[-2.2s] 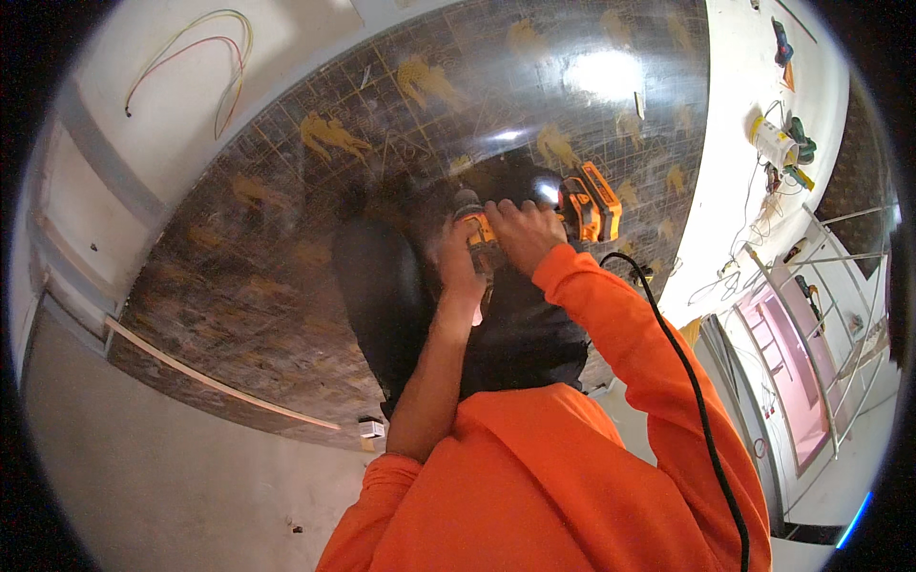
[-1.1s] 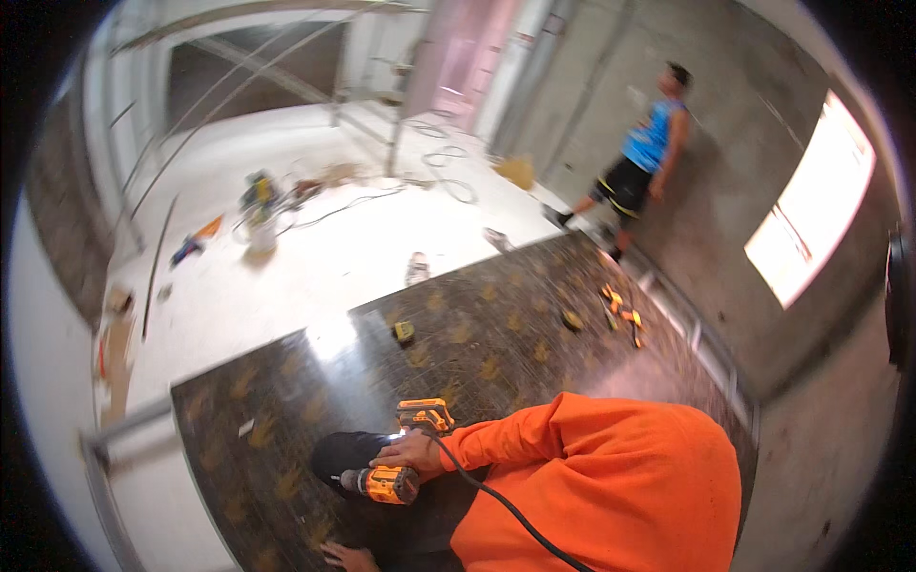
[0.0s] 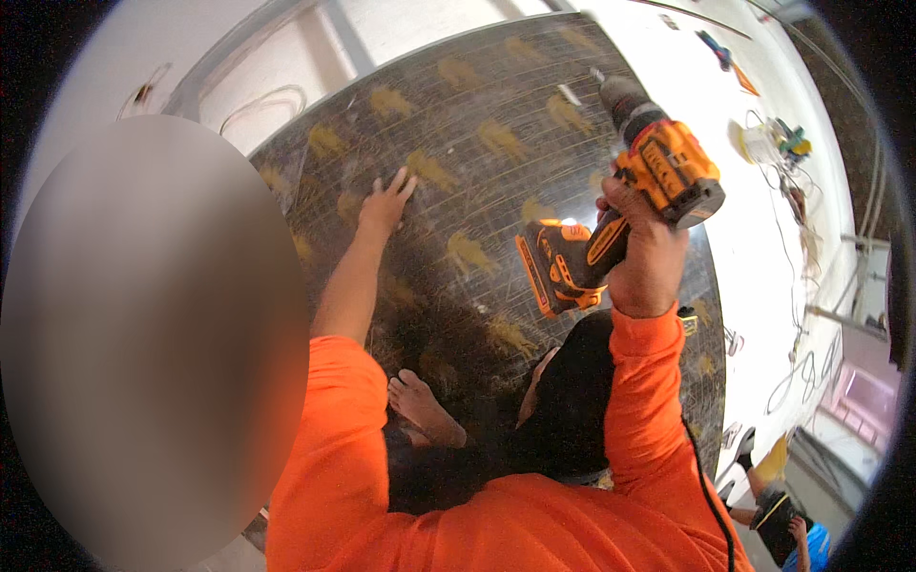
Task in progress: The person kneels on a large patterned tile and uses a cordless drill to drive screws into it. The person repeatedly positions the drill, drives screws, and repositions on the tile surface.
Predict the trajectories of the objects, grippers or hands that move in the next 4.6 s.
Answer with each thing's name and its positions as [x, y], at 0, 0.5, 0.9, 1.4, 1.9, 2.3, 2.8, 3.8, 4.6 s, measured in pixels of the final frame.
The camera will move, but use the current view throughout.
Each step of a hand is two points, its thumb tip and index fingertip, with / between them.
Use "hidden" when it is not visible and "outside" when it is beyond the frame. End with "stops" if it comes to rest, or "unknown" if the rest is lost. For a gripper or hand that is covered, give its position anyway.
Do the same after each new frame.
orange and black cordless drill: [624, 207] [655, 222] [714, 139] [745, 174] [787, 251] [760, 296] [761, 318] [741, 295] [596, 227]
left hand: [392, 222]/[412, 177] [348, 414]/[340, 403] [306, 458]/[303, 474] [282, 394]/[272, 393] [245, 371]/[233, 372] [250, 309]/[238, 306] [251, 315]/[239, 312] [244, 411]/[249, 408] [364, 160]/[366, 159]
right hand: [617, 188]/[632, 170] [658, 190]/[647, 157] [732, 94]/[714, 87] [734, 77]/[725, 78] [801, 194]/[797, 188] [790, 274]/[792, 277] [793, 290]/[796, 293] [777, 250]/[773, 249] [582, 220]/[579, 209]

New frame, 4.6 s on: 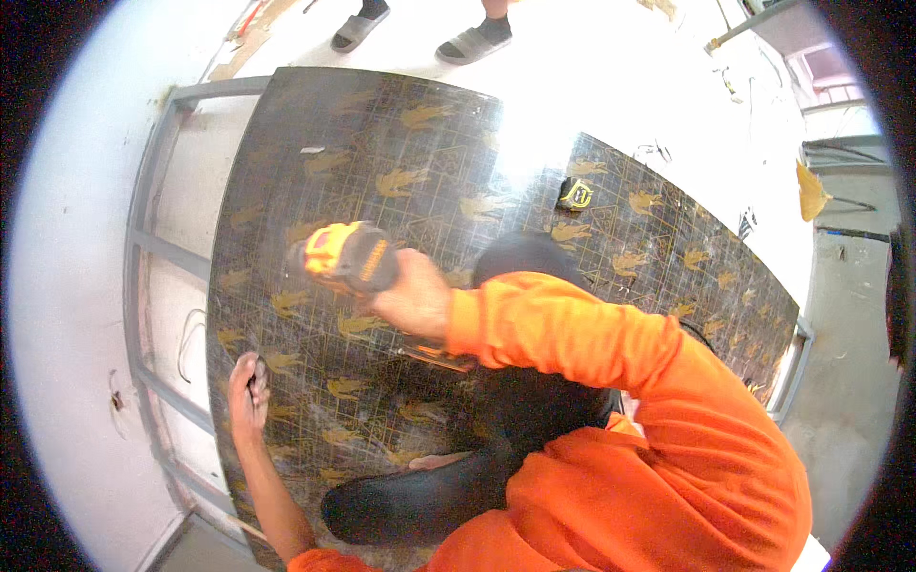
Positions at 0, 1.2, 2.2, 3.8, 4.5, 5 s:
orange and black cordless drill: [375, 283] [556, 137] [545, 265] [429, 474] [369, 476] [352, 478]
left hand: [254, 362]/[257, 356] [323, 158]/[313, 155] [396, 134]/[392, 134] [515, 219]/[531, 211] [519, 214]/[533, 204] [483, 339]/[496, 354]
right hand: [351, 301]/[358, 281] [550, 116]/[560, 116] [573, 272]/[586, 252] [445, 504]/[474, 485] [382, 502]/[403, 511] [362, 508]/[386, 511]

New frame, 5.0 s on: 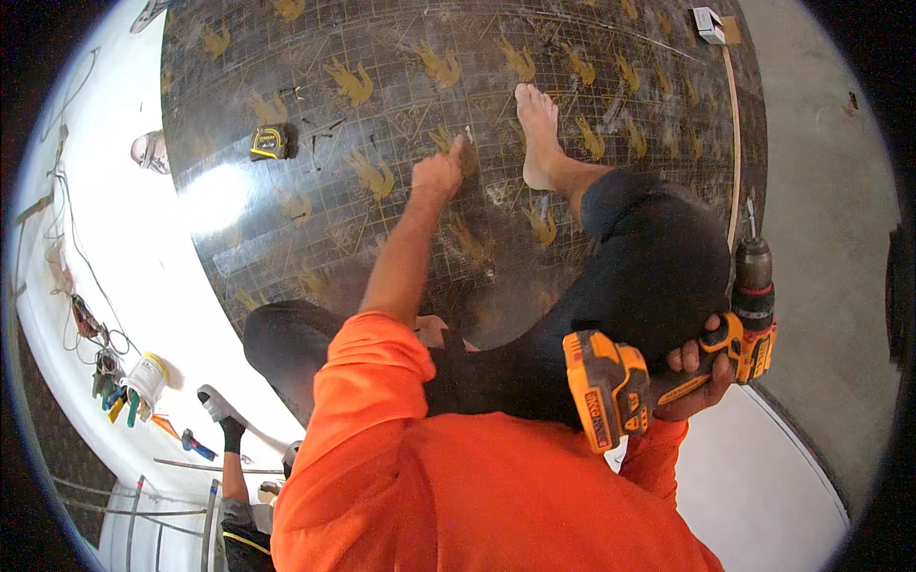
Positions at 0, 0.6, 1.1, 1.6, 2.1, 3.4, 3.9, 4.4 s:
orange and black cordless drill: [694, 369] [694, 358] [684, 338] [466, 29] outside [159, 91] [155, 126] [158, 165]
small black screw: hidden hidden hidden hidden hidden [188, 227] [220, 192] [221, 207]
left hand: [447, 164]/[458, 137] [421, 210]/[431, 178] [298, 218]/[271, 211] [249, 238]/[232, 231] [202, 287]/[206, 284] [193, 230]/[187, 215] [215, 203]/[219, 185] [215, 222]/[221, 201]
right hand: [729, 361]/[730, 312] [730, 351]/[732, 303] [722, 319]/[708, 237] outside outside [189, 91]/[146, 135] [180, 127]/[153, 157] [183, 167]/[159, 191]

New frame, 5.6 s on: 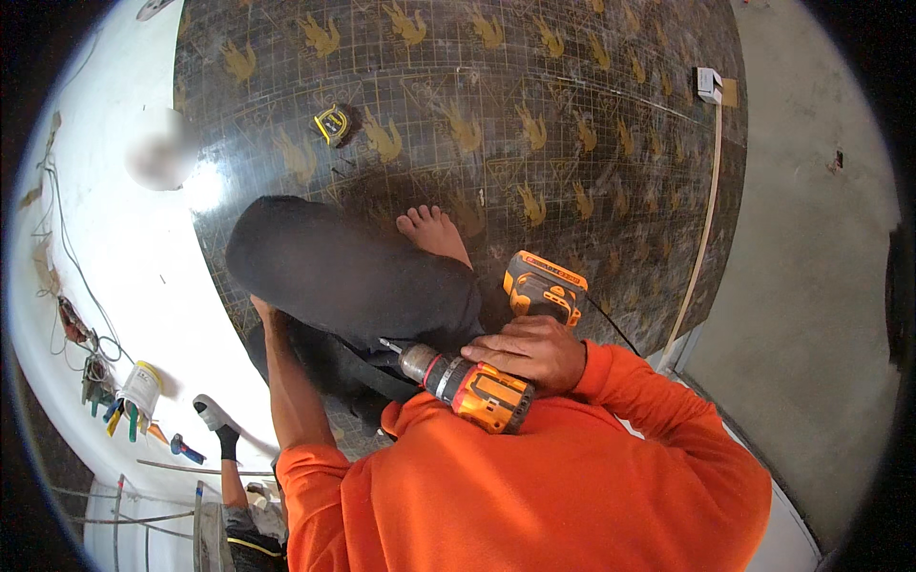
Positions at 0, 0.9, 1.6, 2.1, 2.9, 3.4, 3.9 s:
orange and black cordless drill: [508, 355] [391, 292] [230, 235] [226, 227] [215, 223] [217, 222] [202, 235]
small black screw: hidden [284, 239] [260, 246] [259, 231] [255, 230] [253, 229] hidden
left hand: [270, 272]/[267, 268] [270, 253]/[273, 240] [248, 254]/[255, 241] [257, 239]/[256, 223] [249, 229]/[247, 216] [255, 237]/[255, 223] [196, 294]/[205, 284]
right hand: [501, 375]/[468, 350] [423, 330]/[351, 286] [258, 231]/[215, 253] [248, 230]/[215, 244] [236, 229]/[209, 242] [236, 235]/[212, 238] [232, 245]/[218, 240]

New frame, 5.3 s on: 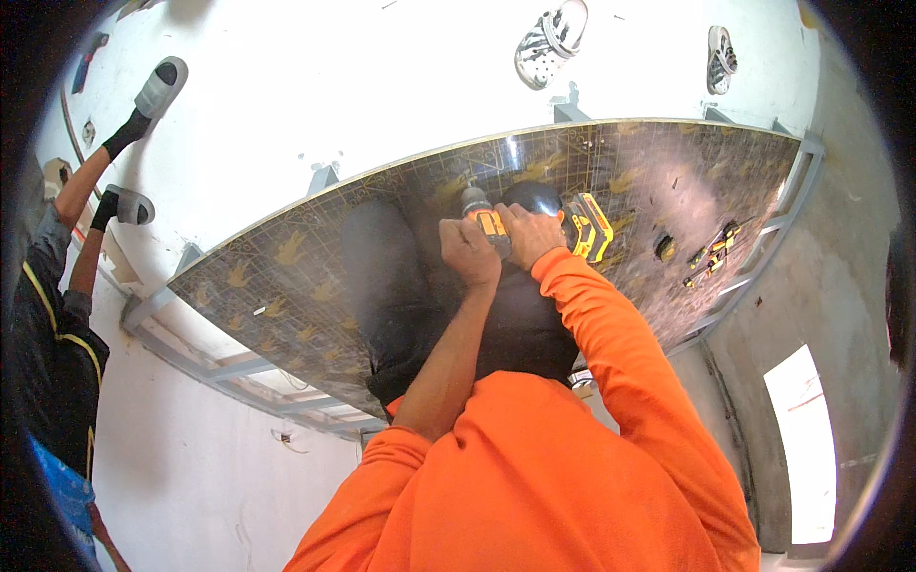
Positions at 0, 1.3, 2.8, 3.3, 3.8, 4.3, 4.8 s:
left hand: [464, 217]/[468, 230] [460, 214]/[463, 224] [462, 219]/[463, 230] [459, 218]/[461, 227] [446, 175]/[455, 187] [455, 174]/[460, 185] [456, 173]/[469, 179]

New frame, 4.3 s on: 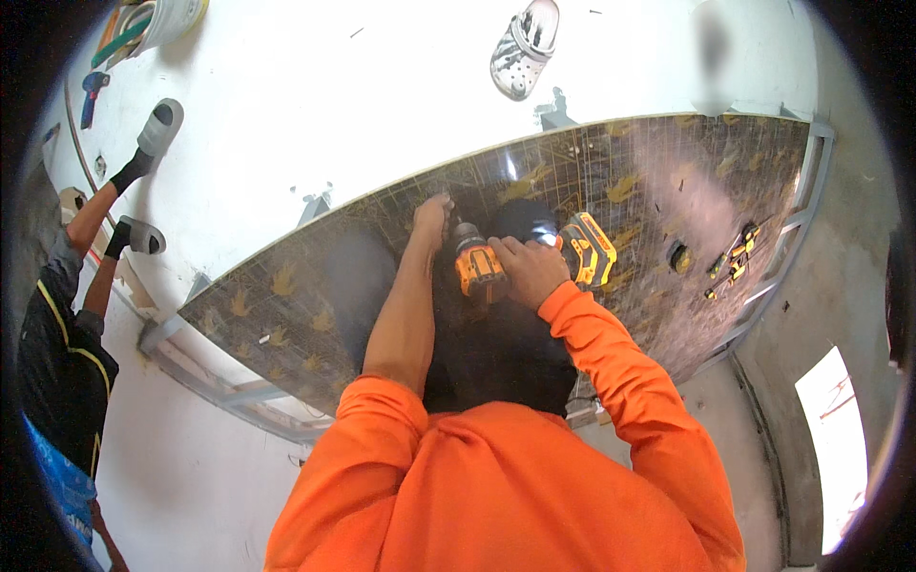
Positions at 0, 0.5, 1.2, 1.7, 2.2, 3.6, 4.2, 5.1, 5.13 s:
orange and black cordless drill: [522, 257] [505, 244] [509, 247] [504, 247] [505, 248] [523, 254] [520, 266] [502, 262] [502, 262]
small black screw: [449, 199] [452, 199] hidden hidden hidden [442, 210] [441, 227] hidden hidden
left hand: [444, 197]/[452, 208] [444, 195]/[458, 201] [452, 196]/[462, 200] [453, 197]/[465, 203] [450, 196]/[463, 200] [435, 205]/[437, 196] [435, 212]/[447, 206] [446, 211]/[455, 212] [446, 210]/[455, 212]
right hand: [510, 267]/[497, 240] [497, 255]/[482, 224] [499, 253]/[485, 225] [498, 254]/[483, 222] [501, 255]/[475, 215] [508, 275]/[512, 226] [504, 294]/[499, 243] [499, 285]/[479, 235] [499, 284]/[479, 234]

